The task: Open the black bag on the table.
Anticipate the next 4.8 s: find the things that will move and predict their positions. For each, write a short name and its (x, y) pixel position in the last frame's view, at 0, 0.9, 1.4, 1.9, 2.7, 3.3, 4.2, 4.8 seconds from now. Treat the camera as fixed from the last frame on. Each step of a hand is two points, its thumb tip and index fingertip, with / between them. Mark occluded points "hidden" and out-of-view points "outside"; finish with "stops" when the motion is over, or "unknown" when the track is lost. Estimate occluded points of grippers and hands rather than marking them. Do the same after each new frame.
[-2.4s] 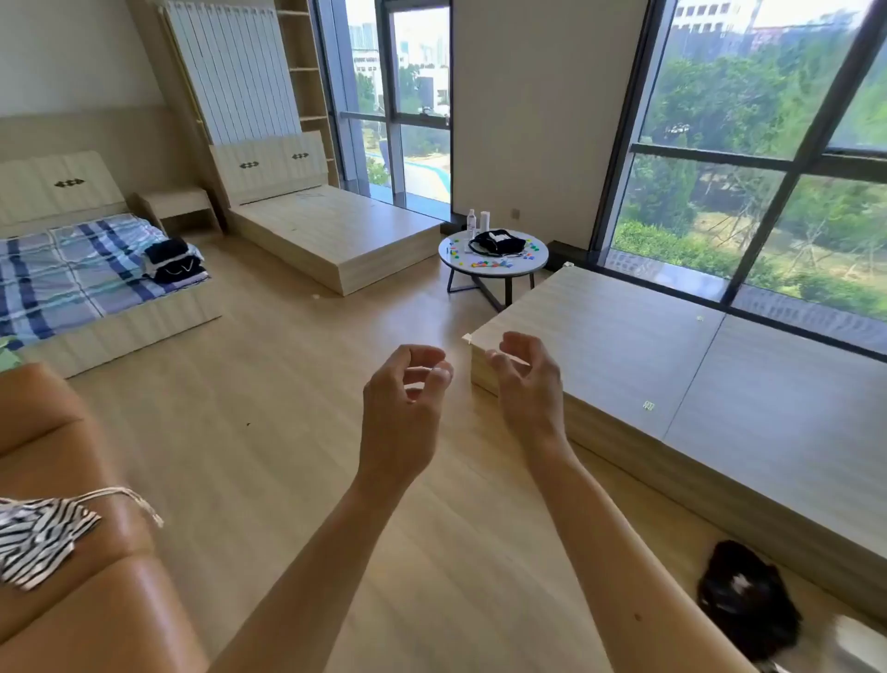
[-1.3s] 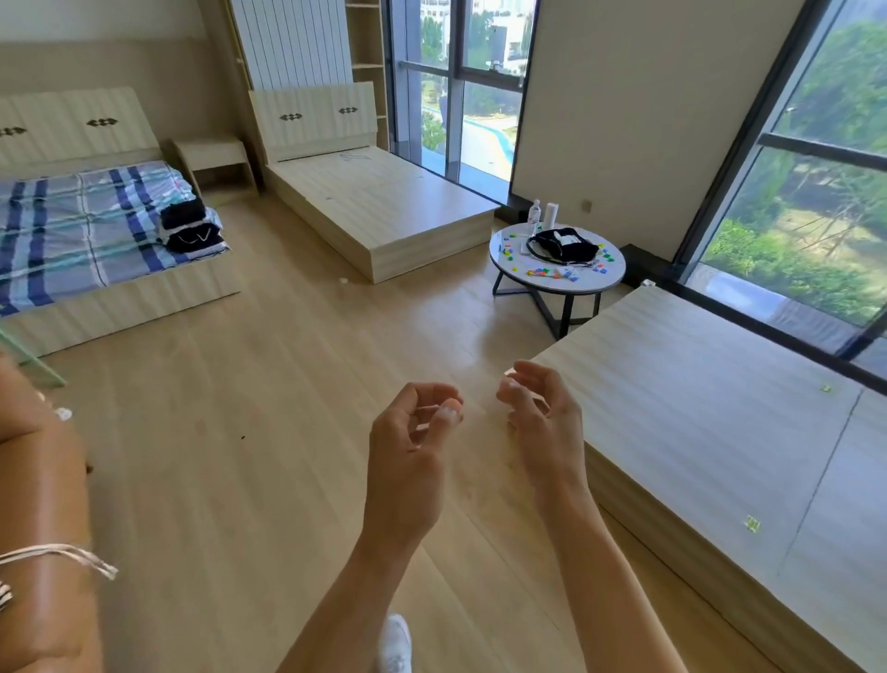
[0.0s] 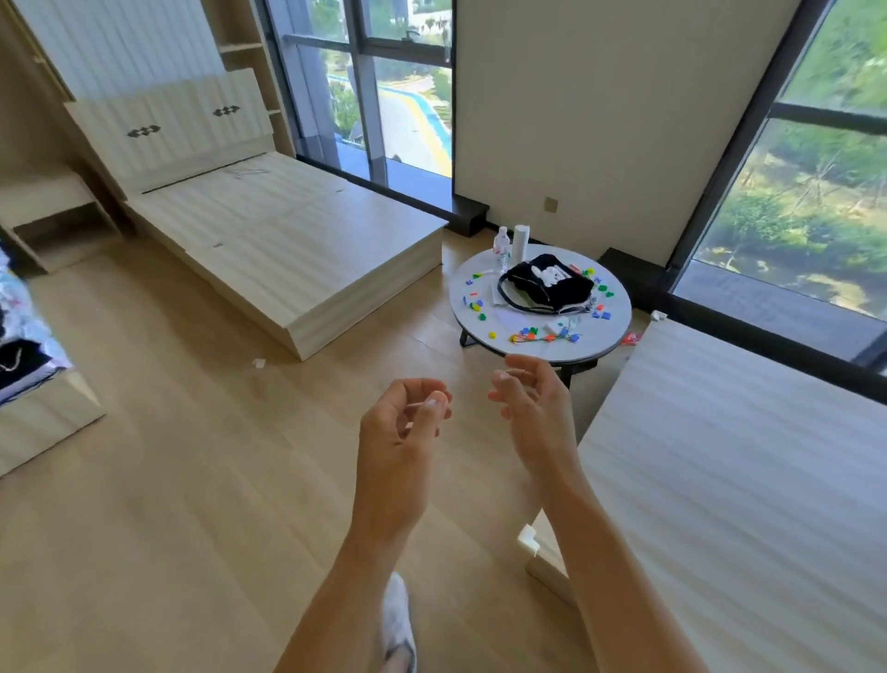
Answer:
left hand: (437, 398)/(453, 394) (458, 194)/(465, 198) (486, 158)/(491, 164) (508, 173)/(511, 176) (540, 283)/(540, 285) (548, 293)/(544, 292) (545, 291)/(547, 293) (532, 281)/(534, 283)
right hand: (497, 374)/(502, 359) (494, 214)/(498, 215) (507, 183)/(510, 184) (523, 190)/(526, 192) (550, 282)/(553, 276) (550, 301)/(560, 291) (556, 297)/(557, 289) (555, 298)/(554, 298)

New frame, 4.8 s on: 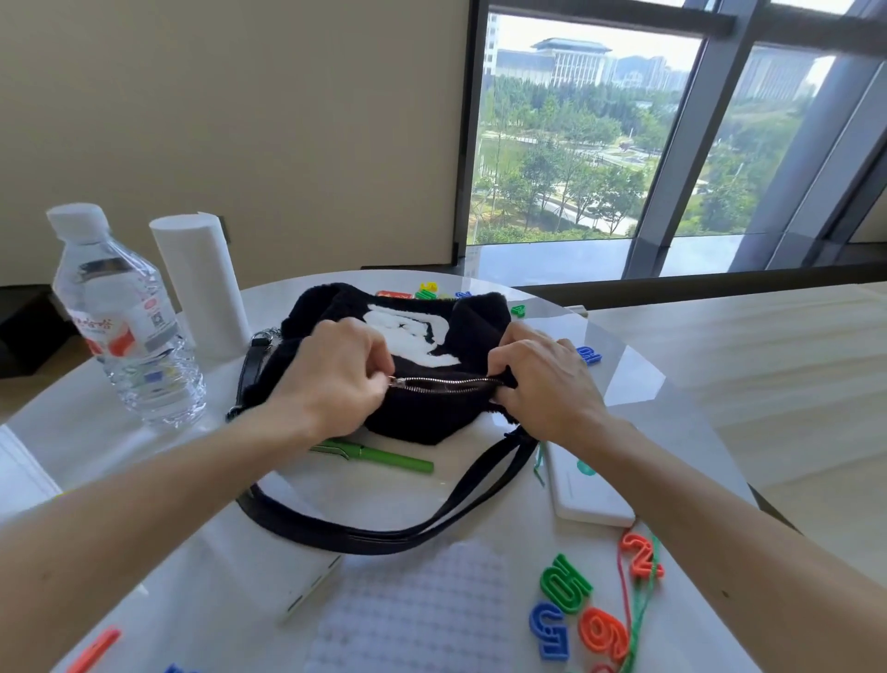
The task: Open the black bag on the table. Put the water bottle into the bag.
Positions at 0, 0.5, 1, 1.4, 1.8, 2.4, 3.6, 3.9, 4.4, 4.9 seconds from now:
black plush bag with white bear: (402, 358) (390, 359) (392, 362) (375, 356) (390, 352) (404, 370) (412, 366) (420, 382) (401, 391) (388, 365)
clear water bottle: (129, 319) (129, 319) (129, 319) (129, 319) (129, 319) (129, 319) (215, 121) (363, 255) (372, 340) (383, 342)
left hand: (380, 371)/(395, 377) (236, 380)/(256, 387) (304, 381)/(310, 387) (378, 460)/(375, 457) (386, 442)/(344, 469) (349, 386)/(343, 351) (321, 375)/(346, 355) (317, 359)/(330, 343) (314, 345)/(337, 302) (299, 336)/(340, 275)
right hand: (490, 385)/(490, 385) (494, 383)/(500, 382) (421, 395)/(443, 373) (417, 360)/(420, 361) (428, 247)/(422, 245) (389, 330)/(387, 311) (160, 151)/(232, 52) (335, 296)/(373, 178) (373, 379)/(372, 308) (388, 355)/(360, 310)

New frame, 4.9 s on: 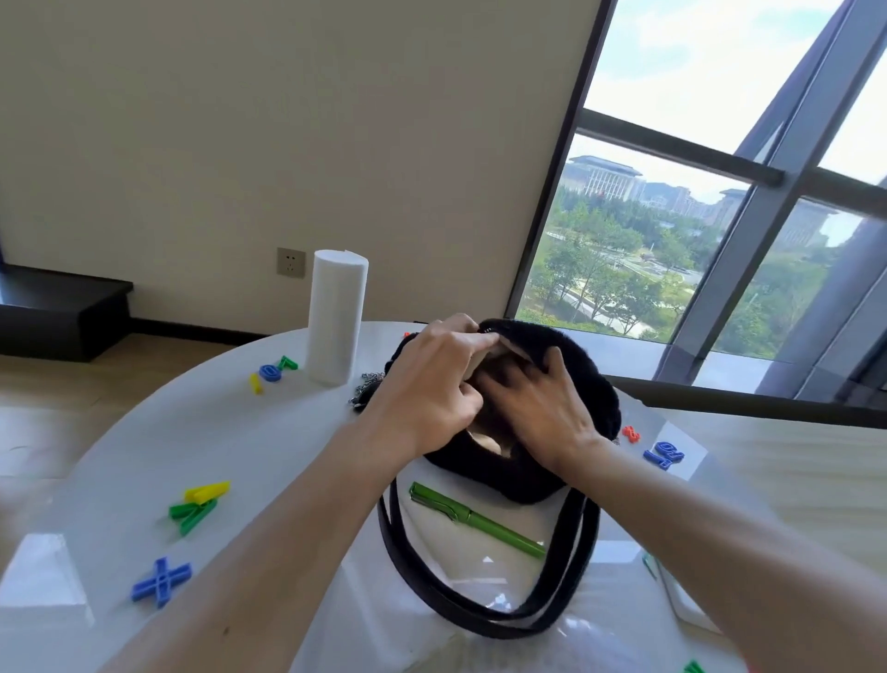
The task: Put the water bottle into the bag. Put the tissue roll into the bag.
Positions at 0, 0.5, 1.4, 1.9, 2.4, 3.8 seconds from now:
black plush bag with white bear: (499, 423) (495, 417) (520, 421) (477, 451) (521, 427) (522, 401)
white tissue roll: (335, 316) (335, 316) (335, 316) (332, 318) (393, 218) hidden
left hand: (459, 380)/(501, 332) (456, 393)/(489, 340) (462, 420)/(489, 388) (456, 418)/(458, 410) (457, 427)/(486, 385) (466, 374)/(503, 320)
right hand: (496, 413)/(479, 366) (522, 401)/(511, 378) (348, 275)/(392, 225) (320, 305)/(342, 285) (371, 182)/(406, 164) (489, 370)/(486, 351)

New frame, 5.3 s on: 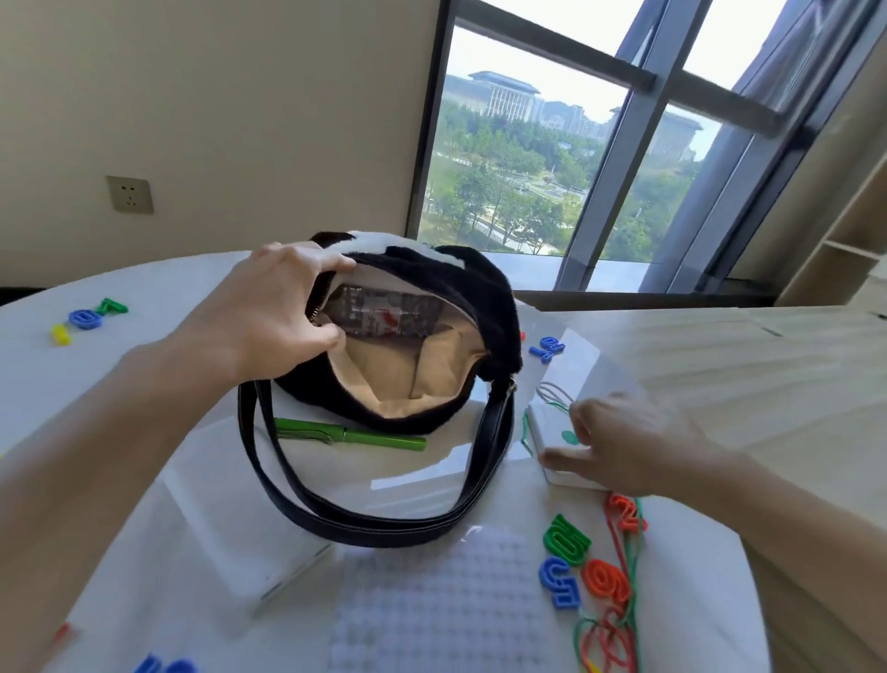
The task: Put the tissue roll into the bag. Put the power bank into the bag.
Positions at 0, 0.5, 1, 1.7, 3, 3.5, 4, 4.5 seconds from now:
white power bank with green logo: (565, 444) (554, 418) (438, 353) hidden (353, 363) stops
small flat white box: (247, 520) (247, 520) (247, 520) (247, 520) (247, 520) (247, 520) (211, 479) (415, 395)
green string: (633, 555) (633, 555) (575, 501) (519, 479) (587, 492) (548, 514) stops
left hand: (337, 326)/(356, 259) (322, 336)/(351, 295) (332, 323)/(339, 291) (296, 298)/(346, 255) (309, 316)/(344, 265) (308, 316)/(344, 266) (301, 321)/(339, 283) (335, 329)/(339, 279)
right hand: (534, 448)/(594, 442) (522, 417)/(582, 415) (490, 389)/(495, 368) (354, 347)/(332, 294) (570, 409)/(591, 395) (96, 645)/(184, 592) (186, 537)/(236, 468) (412, 434)/(423, 389)

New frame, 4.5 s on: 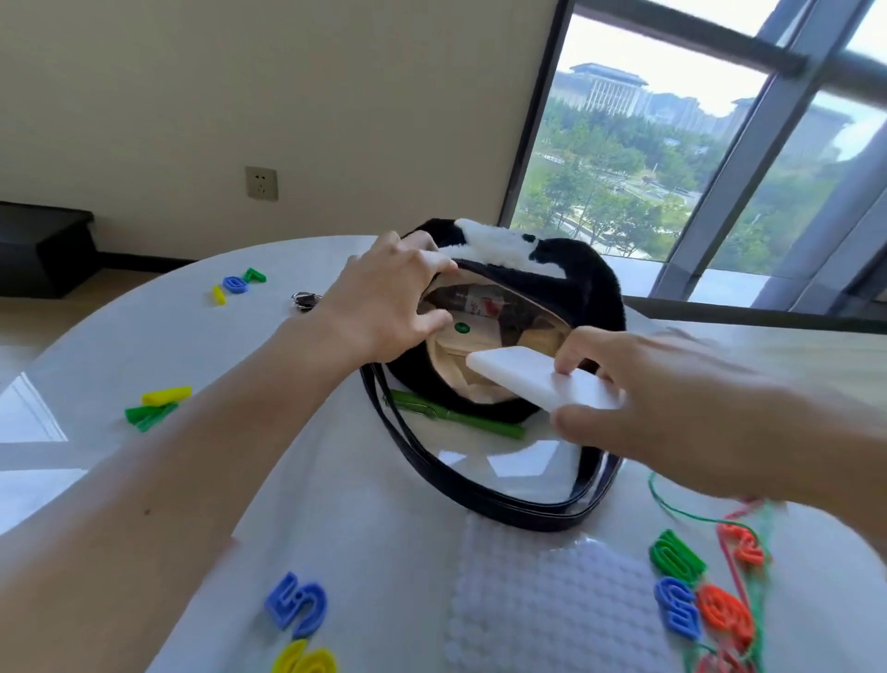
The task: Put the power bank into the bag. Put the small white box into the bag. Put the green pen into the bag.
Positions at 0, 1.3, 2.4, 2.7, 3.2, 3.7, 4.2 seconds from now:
black plush bag with white bear: (506, 312) (507, 304) (484, 312) (508, 308) (504, 316) stops
small flat white box: (541, 379) (464, 333) stops
green pen: (457, 416) (419, 400) (526, 317) (456, 313) (468, 327) (482, 344) (482, 344)
white grid board: (552, 604) (552, 604) (552, 604) (552, 604) (552, 604) (552, 604) (553, 648)
left hand: (450, 310)/(457, 263) (426, 315)/(465, 248) (423, 326)/(457, 258) (424, 322)/(458, 256) (424, 317)/(455, 252) (422, 331)/(452, 261) (421, 334)/(450, 262)
right hand: (537, 416)/(544, 375) (460, 442)/(446, 450) (518, 313)/(532, 288) (481, 326)/(478, 329) (447, 324)/(446, 325) (543, 585)/(567, 522) outside/(533, 551)

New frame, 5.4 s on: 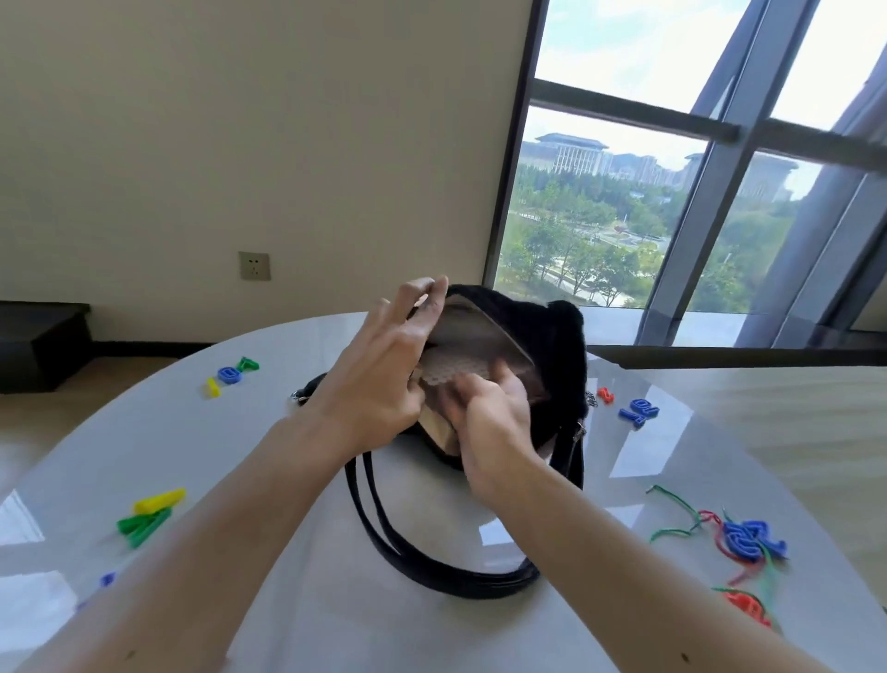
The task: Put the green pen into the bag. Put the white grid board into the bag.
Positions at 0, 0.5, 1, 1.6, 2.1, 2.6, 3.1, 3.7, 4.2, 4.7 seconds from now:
black plush bag with white bear: (492, 368) (492, 382) (486, 385) (483, 397) (475, 403) (483, 404) (467, 393) stops
white grid board: (455, 364) (443, 373) (431, 383) (453, 396) (453, 396) (453, 396) (453, 396) (453, 396) (453, 396) hidden
yellowish snack packet: hidden hidden hidden hidden hidden hidden hidden hidden (502, 311) (490, 343)
left hand: (413, 372)/(441, 280) (401, 378)/(433, 363) (402, 398)/(419, 359) (454, 411)/(463, 375) (447, 412)/(459, 379) (443, 408)/(453, 345) (427, 297)/(429, 302) (435, 329)/(441, 318) (434, 291)/(440, 288) (445, 338)/(445, 334)
right hand: (459, 378)/(488, 353) (434, 371)/(418, 358) (451, 403)/(442, 405) (690, 420)/(671, 410) (672, 501)/(630, 461) (549, 310)/(542, 292) (507, 284)/(506, 293) (487, 325)/(484, 311) (512, 294)/(508, 286) (502, 342)/(495, 339)

